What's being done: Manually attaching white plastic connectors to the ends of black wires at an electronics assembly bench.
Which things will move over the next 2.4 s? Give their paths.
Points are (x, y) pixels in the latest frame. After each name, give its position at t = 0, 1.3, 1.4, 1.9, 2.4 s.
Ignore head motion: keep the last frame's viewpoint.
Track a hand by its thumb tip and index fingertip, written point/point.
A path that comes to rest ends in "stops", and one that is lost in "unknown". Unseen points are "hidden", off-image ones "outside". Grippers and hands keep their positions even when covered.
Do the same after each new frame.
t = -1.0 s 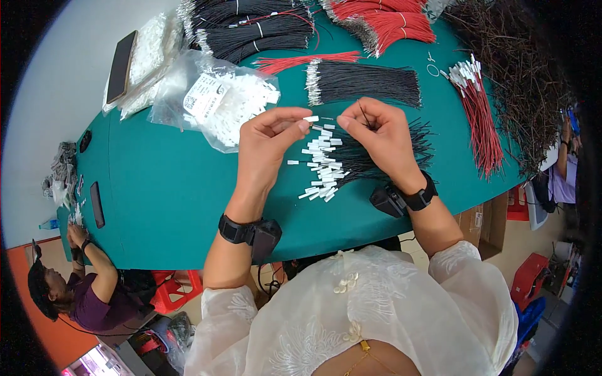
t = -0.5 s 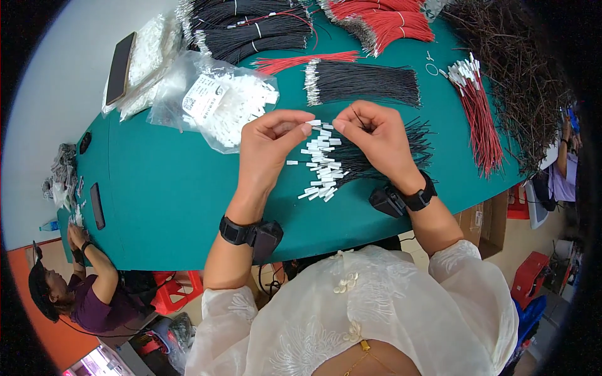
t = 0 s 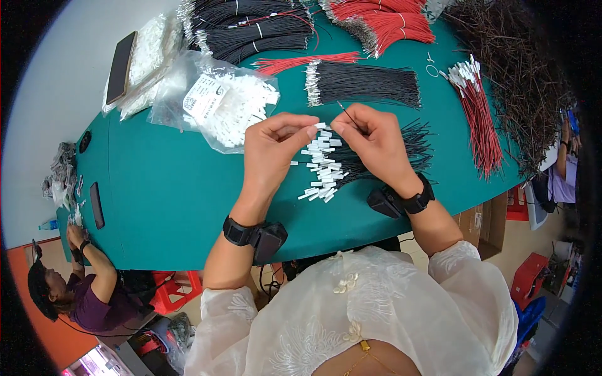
white plastic connector: (320, 126) (307, 123) (307, 123) hidden hidden
black wire with metal terminal: (330, 128) (317, 130) (317, 130) hidden hidden
white plastic connector: hidden (279, 104) (291, 107) (306, 115) (306, 117)
black wire with metal terminal: (350, 117) (340, 113) (340, 107) (328, 123) (328, 119)
left hand: (313, 130)/(315, 119) (269, 110)/(271, 103) (282, 106)/(292, 105) (294, 113)/(312, 115) (299, 120)/(307, 108)

